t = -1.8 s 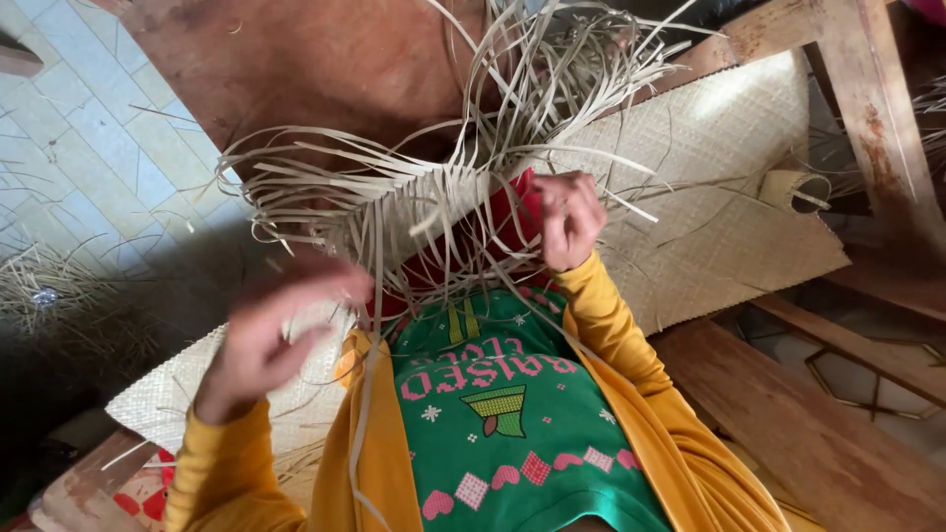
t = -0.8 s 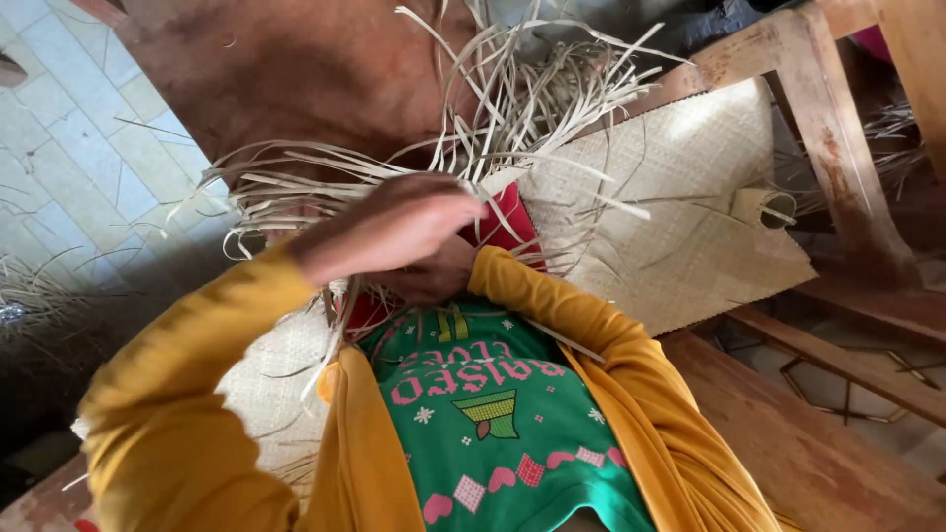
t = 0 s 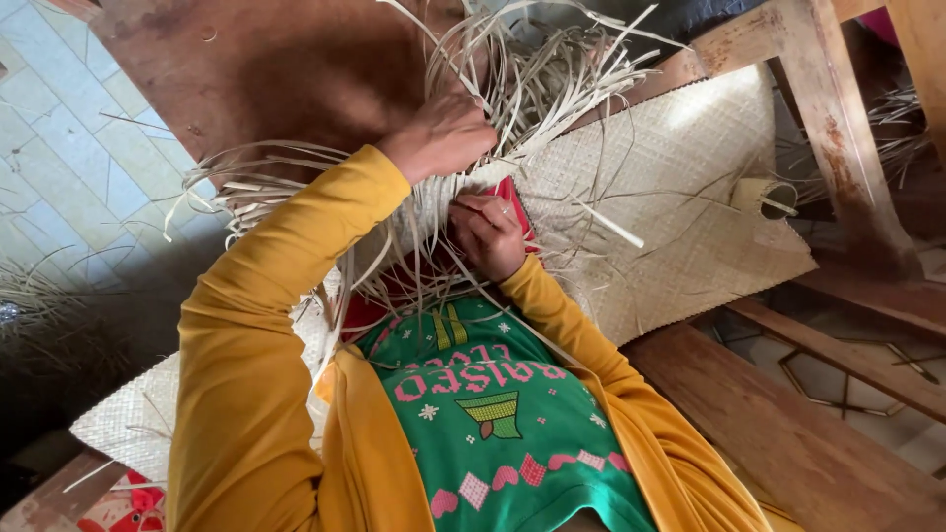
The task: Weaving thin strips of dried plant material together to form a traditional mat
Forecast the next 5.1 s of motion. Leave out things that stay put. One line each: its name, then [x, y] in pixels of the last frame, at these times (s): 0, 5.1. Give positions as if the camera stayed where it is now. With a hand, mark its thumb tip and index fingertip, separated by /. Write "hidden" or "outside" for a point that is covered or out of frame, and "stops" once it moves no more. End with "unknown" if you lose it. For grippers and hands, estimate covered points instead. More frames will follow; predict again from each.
partly woven straw mat with loose strips: [440, 195] [414, 202]

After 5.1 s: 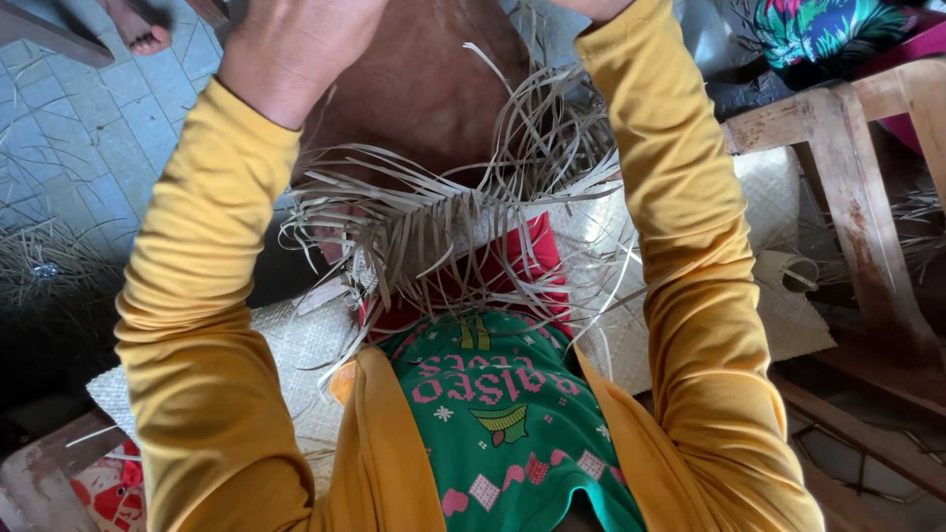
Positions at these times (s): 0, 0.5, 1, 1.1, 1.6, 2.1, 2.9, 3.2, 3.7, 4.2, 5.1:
partly woven straw mat with loose strips: [461, 219] [461, 219] [461, 219] [461, 219] [483, 226] [481, 217] [466, 227] [467, 224] [469, 228] [467, 229] [477, 226]

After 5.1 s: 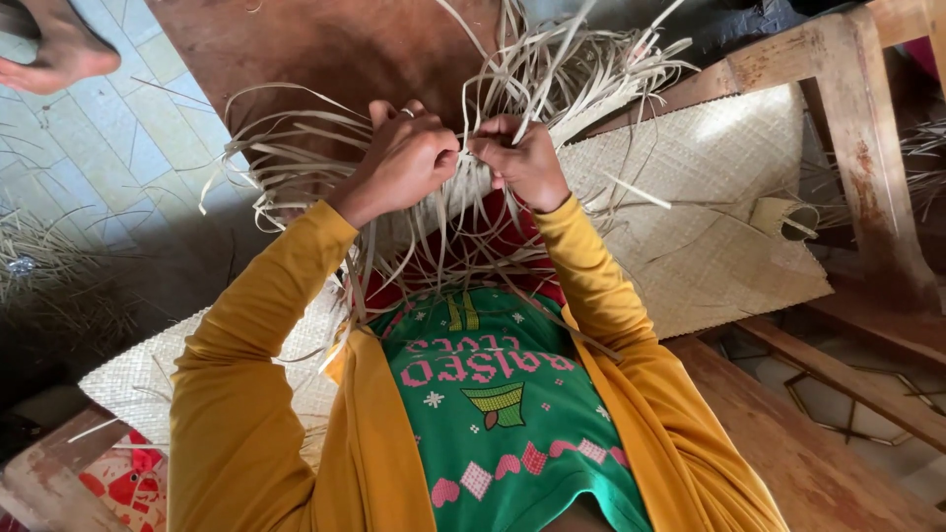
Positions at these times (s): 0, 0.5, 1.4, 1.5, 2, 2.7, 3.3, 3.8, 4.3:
right hand: [471, 147]/[474, 139] [457, 182]/[463, 169] [492, 141]/[482, 155] [508, 127]/[496, 135] [481, 153]/[481, 142] [535, 178]/[532, 170] [482, 163]/[479, 173] [482, 153]/[483, 139] [468, 190]/[474, 178]

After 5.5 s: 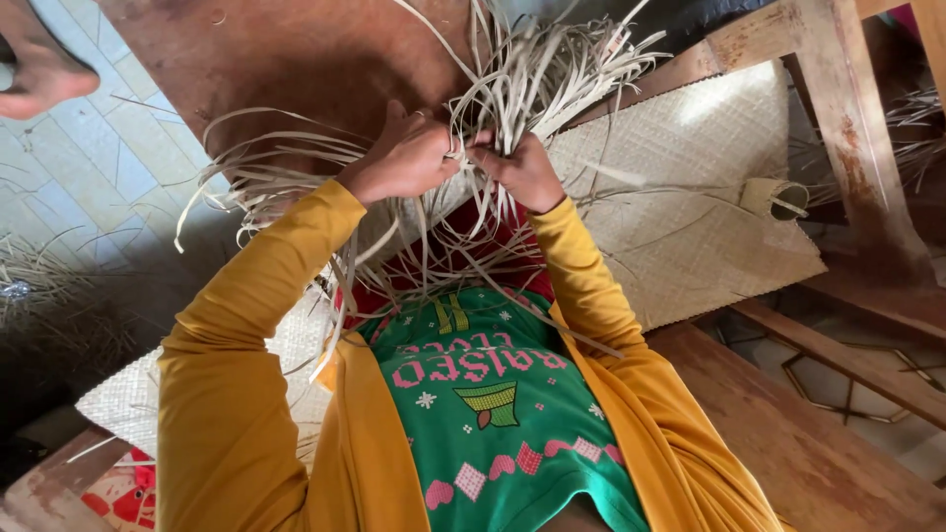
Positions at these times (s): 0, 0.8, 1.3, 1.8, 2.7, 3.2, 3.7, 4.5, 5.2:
left hand: [450, 161]/[430, 172] [449, 149]/[433, 164] [457, 155]/[437, 164] [456, 158]/[438, 165] [468, 160]/[452, 157] [477, 176]/[461, 165] [467, 159]/[450, 152] [464, 158]/[444, 156] [458, 156]/[449, 151]
right hand: [478, 156]/[475, 147] [506, 181]/[501, 160] [478, 174]/[469, 183] [479, 149]/[474, 138] [477, 174]/[481, 180] [496, 155]/[500, 162] [498, 156]/[487, 150] [485, 159]/[486, 144] [501, 210]/[501, 206]

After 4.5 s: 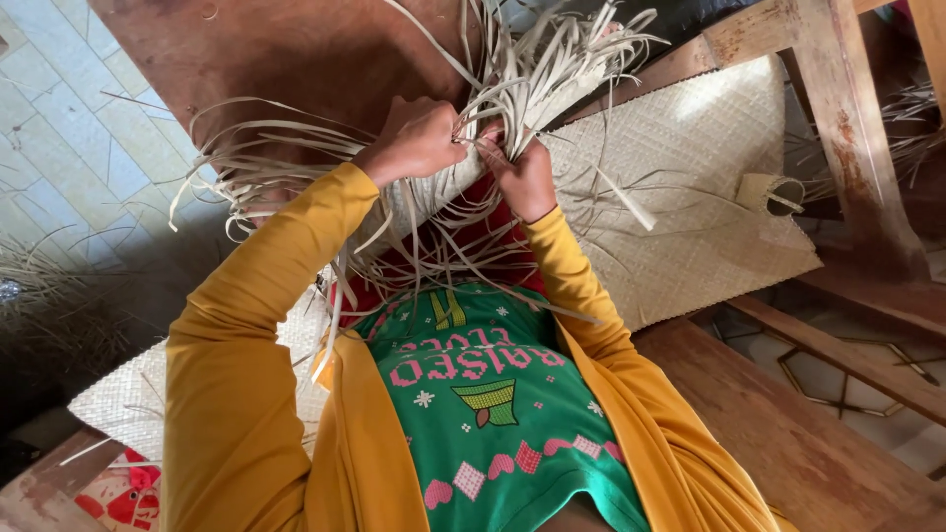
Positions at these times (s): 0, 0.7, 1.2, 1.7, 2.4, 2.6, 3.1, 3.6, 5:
partly woven straw mat with loose strips: [440, 183] [436, 181] [439, 179] [447, 165] [442, 172] [445, 172] [454, 169] stops
left hand: [459, 151]/[440, 150] [453, 149]/[444, 144] [456, 158]/[446, 152] [450, 134]/[442, 138] [495, 52]/[476, 58] unknown
right hand: [480, 152]/[482, 137] [497, 203]/[498, 199] [830, 360]/[674, 310] [829, 254]/[844, 313] [449, 197]/[446, 173] [454, 202]/[450, 178] [459, 210]/[460, 170] [460, 209]/[462, 171] [483, 163]/[494, 133]

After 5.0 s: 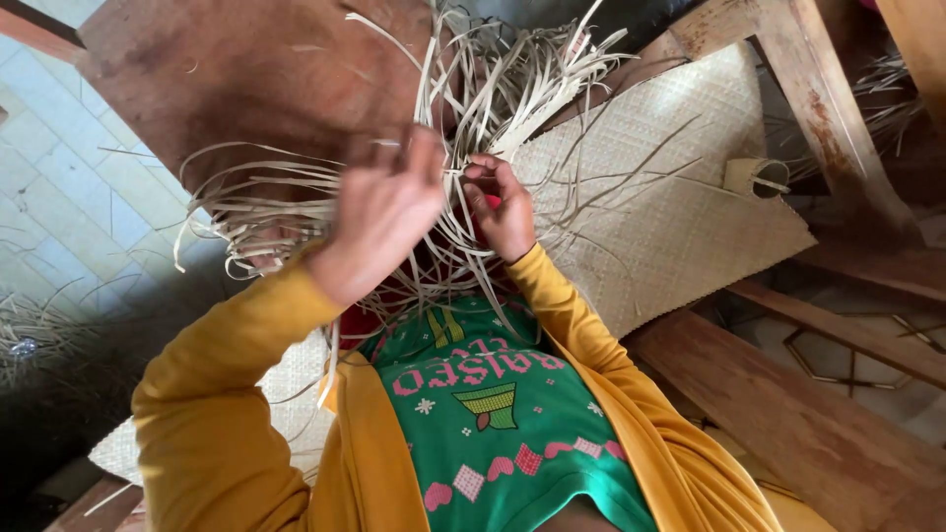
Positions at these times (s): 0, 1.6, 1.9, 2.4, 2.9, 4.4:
partly woven straw mat with loose strips: [440, 189] [420, 200] [429, 198] [422, 194] [421, 195] [415, 203]
left hand: [416, 165]/[427, 143] [258, 116]/[269, 107] [419, 173]/[403, 148] [401, 164]/[400, 168] [395, 157]/[389, 177] [393, 163]/[396, 169]
right hand: [468, 184]/[475, 155] [478, 169]/[473, 152] [505, 158]/[499, 147] [427, 147]/[424, 146] [411, 153]/[417, 145] [412, 183]/[410, 192]

